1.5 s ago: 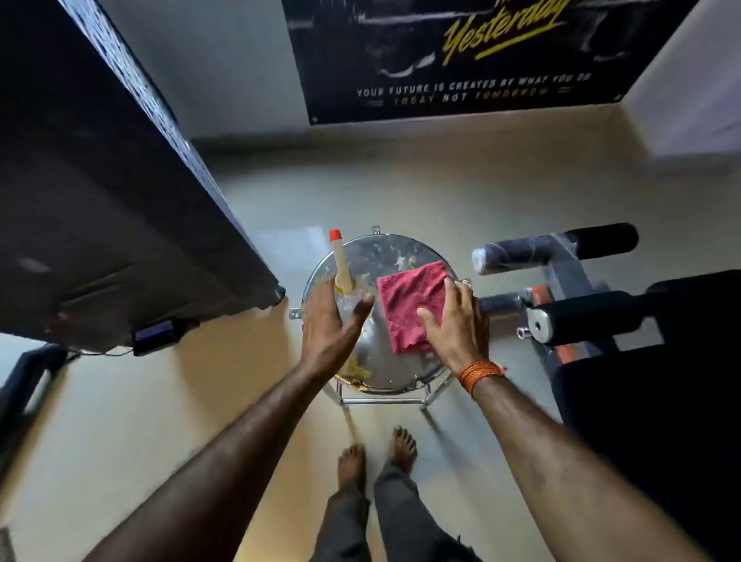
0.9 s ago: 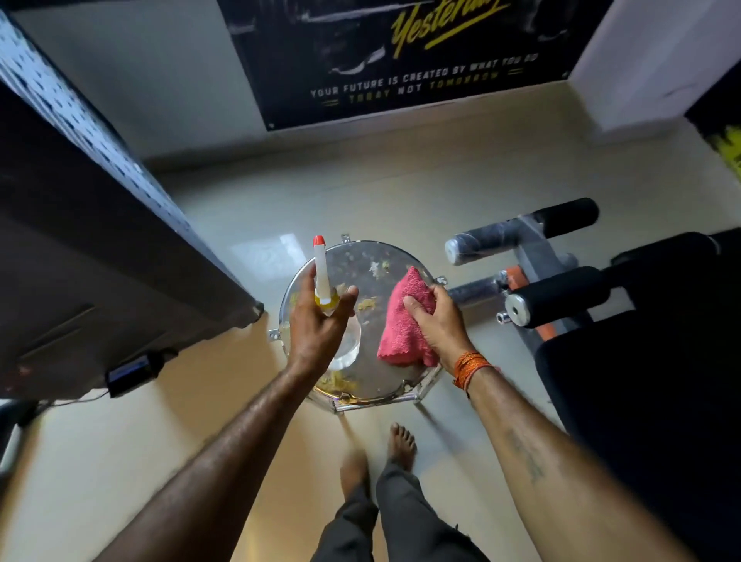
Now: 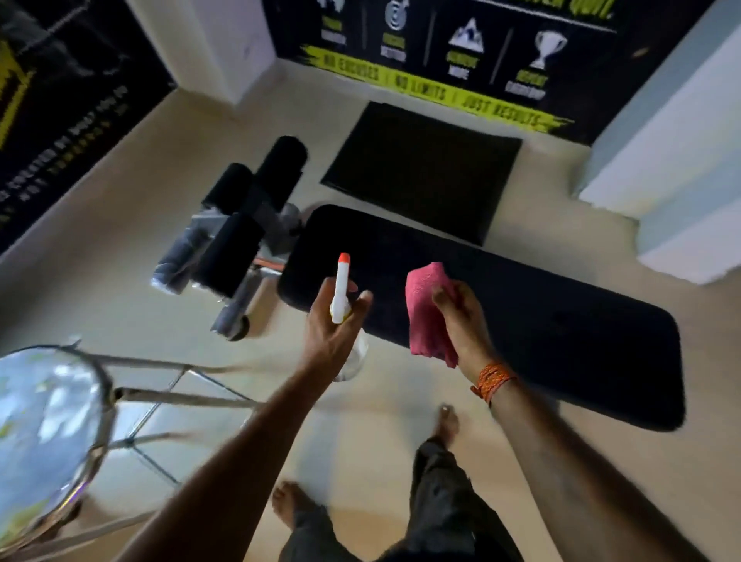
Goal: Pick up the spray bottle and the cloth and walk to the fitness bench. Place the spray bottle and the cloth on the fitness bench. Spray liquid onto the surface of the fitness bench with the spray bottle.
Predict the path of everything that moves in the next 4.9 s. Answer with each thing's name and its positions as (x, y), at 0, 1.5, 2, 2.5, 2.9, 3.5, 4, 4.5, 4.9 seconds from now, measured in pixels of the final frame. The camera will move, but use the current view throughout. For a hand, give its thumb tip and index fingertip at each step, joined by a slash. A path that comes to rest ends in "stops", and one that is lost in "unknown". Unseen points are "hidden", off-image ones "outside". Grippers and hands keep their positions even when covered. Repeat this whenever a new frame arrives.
clear spray bottle with white and red trigger: (343, 319) (377, 302) (327, 301) (326, 323) (377, 311) (381, 340) (402, 353) (433, 304) (453, 281)
pink cloth: (430, 313) (487, 301) (487, 301) (487, 301) (487, 301) (487, 301) (487, 301) (487, 301) (480, 305)
left hand: (369, 293)/(357, 295) (389, 267)/(389, 273) (333, 269)/(331, 286) (333, 292)/(330, 310) (389, 286)/(380, 301) (399, 313)/(391, 330) (423, 332)/(413, 344) (460, 285)/(448, 293) (480, 263)/(474, 263)
right hand: (433, 285)/(435, 285) (404, 284)/(405, 258) (364, 299)/(357, 257) (367, 300)/(365, 263) (412, 311)/(416, 272) (437, 339)/(437, 299) (443, 341)/(438, 301) (449, 331)/(450, 295) (486, 300)/(501, 303)

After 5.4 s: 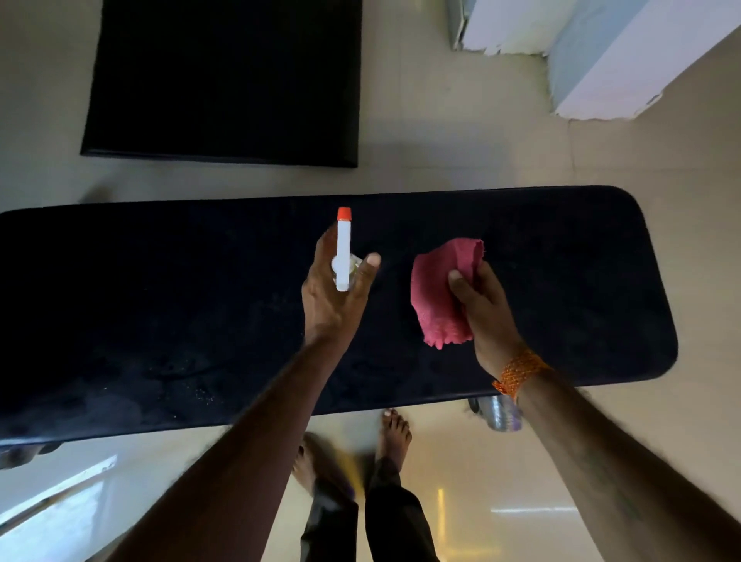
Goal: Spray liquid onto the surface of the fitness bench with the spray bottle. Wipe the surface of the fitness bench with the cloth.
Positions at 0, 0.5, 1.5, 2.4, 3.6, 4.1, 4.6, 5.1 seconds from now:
pink cloth: (442, 292) (345, 348) (23, 260) (16, 255) (61, 257) (103, 230) (175, 249) (180, 213)
left hand: (376, 256)/(346, 234) (282, 310)/(311, 329) outside (47, 330)/outside (68, 333)/outside (128, 322)/(65, 283) (167, 318)/(107, 273) (169, 318)/(109, 273)
right hand: (450, 276)/(447, 267) (351, 329)/(339, 307) (16, 245)/(30, 196) (6, 276)/outside (56, 270)/(33, 248) (82, 233)/(78, 203) (178, 261)/(155, 234) (166, 216)/(171, 183)

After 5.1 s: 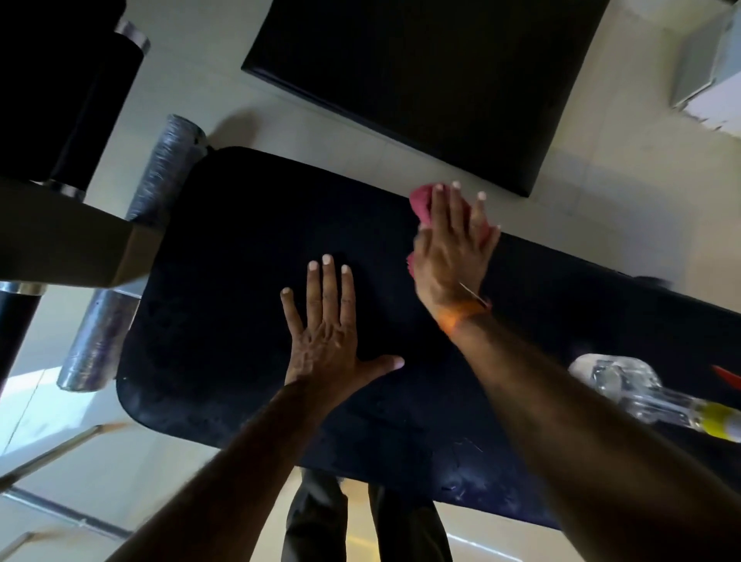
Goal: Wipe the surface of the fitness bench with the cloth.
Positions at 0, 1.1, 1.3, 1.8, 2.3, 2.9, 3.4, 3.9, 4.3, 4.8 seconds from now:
pink cloth: (438, 226) (543, 280) (535, 310) (530, 348) (442, 344) (360, 293) (256, 309) (239, 256) (185, 298) (227, 329)
left hand: (405, 356)/(340, 269) (466, 382)/(443, 286) (481, 400)/(471, 304) (473, 426)/(461, 329) (381, 427)/(356, 328) (274, 401)/(233, 306) (253, 404)/(187, 312) (250, 399)/(175, 321) (261, 389)/(158, 355) (283, 415)/(159, 378)
right hand: (427, 226)/(442, 187) (532, 281)/(552, 245) (527, 320)/(551, 278) (515, 353)/(538, 314) (442, 352)/(449, 304) (354, 295)/(363, 248) (258, 318)/(236, 274) (227, 265)/(219, 219) (180, 313)/(149, 278) (235, 330)/(190, 307)

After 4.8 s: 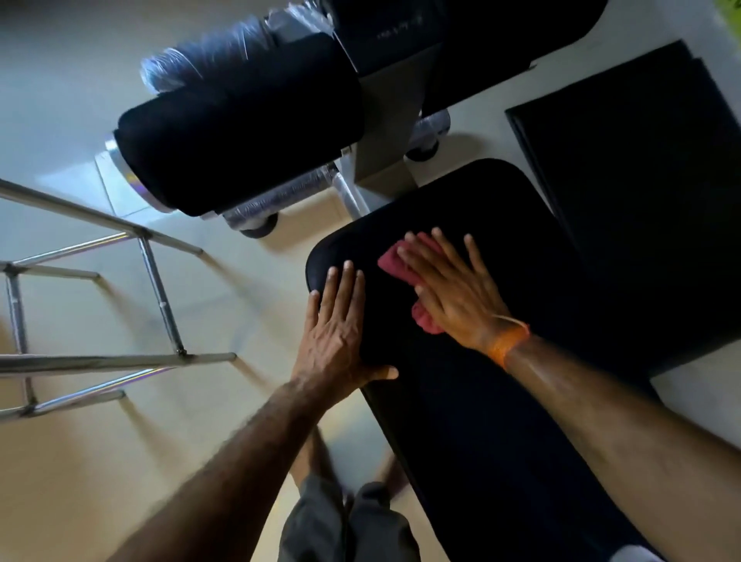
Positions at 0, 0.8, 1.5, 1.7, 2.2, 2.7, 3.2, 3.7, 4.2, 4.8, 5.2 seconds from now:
pink cloth: (417, 278) (435, 342) (389, 286) (379, 290) (366, 285) (380, 301) (412, 383) (430, 405) (428, 470) (472, 496) (507, 506)
left hand: (399, 369)/(354, 269) (405, 318)/(399, 306) (428, 283)/(377, 232) (398, 285)/(374, 243) (370, 273)/(334, 236) (403, 293)/(374, 247) (436, 406)/(457, 365) (452, 413)/(483, 380) (450, 482)/(472, 436) (513, 494)/(532, 449) (551, 518)/(577, 476)
right hand: (422, 284)/(408, 242) (441, 322)/(451, 320) (432, 321)/(445, 276) (432, 321)/(443, 276) (426, 322)/(444, 277) (430, 348)/(442, 304) (464, 435)/(493, 395) (474, 476)/(503, 440) (484, 529)/(514, 488) outside/(541, 538) outside/(566, 561)

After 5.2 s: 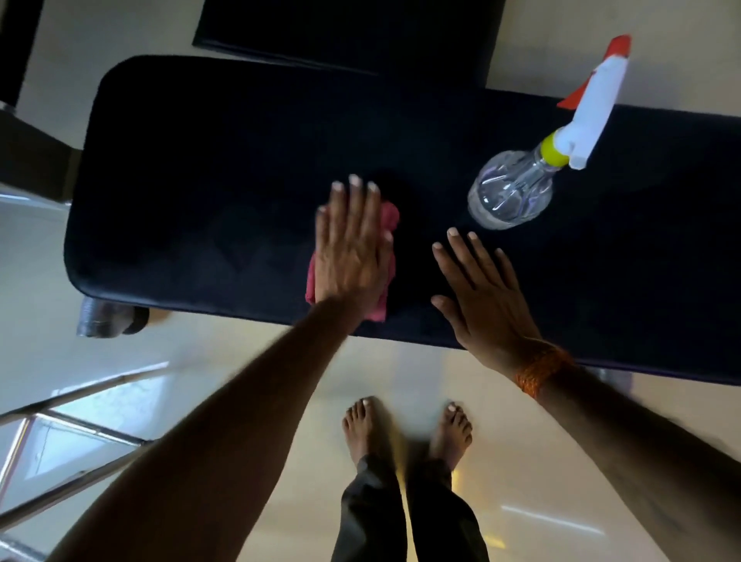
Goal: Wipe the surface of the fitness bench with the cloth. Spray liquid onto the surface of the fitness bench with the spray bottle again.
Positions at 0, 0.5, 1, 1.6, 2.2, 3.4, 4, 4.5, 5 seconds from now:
clear spray bottle with white and red trigger: (534, 169) (534, 169) (534, 169) (534, 169) (534, 169) (534, 169) (532, 174) (688, 224) outside
pink cloth: (357, 262) (394, 266) (409, 258) (442, 310) (437, 312) (404, 226) (384, 213) stops
left hand: (383, 232)/(370, 188) (429, 248)/(433, 201) (437, 247)/(435, 198) (468, 290)/(451, 246) (466, 301)/(461, 253) (418, 205)/(422, 158) (453, 234)/(457, 152) (543, 250)/(567, 164) (697, 326)/outside
right hand: (439, 292)/(441, 247) (461, 293)/(470, 252) (482, 307)/(489, 265) (521, 320)/(520, 276) (507, 301)/(512, 259) (447, 271)/(465, 237) (495, 179)/(554, 142) outside outside

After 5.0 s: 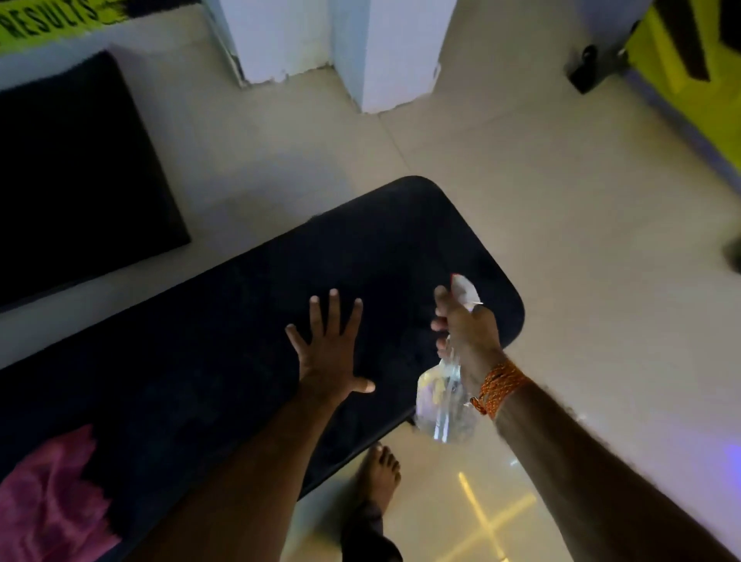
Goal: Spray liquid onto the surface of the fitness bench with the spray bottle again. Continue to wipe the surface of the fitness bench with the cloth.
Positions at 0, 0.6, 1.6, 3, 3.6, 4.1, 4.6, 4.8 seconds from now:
clear spray bottle with white and red trigger: (452, 369) (502, 434) (298, 479) outside outside stops
pink cloth: (52, 504) (52, 504) (52, 504) outside (32, 548) (136, 466) (277, 379) (339, 316)
left hand: (375, 385)/(355, 297) (376, 386)/(355, 301) (183, 493)/(132, 413) outside outside (47, 478)/(68, 447) (241, 388)/(223, 342) (316, 330)/(292, 277)
right hand: (437, 287)/(435, 289) (502, 348)/(496, 365) (210, 442)/(230, 432) outside outside (115, 473)/(137, 442) (280, 355)/(284, 337) (359, 294)/(353, 278)

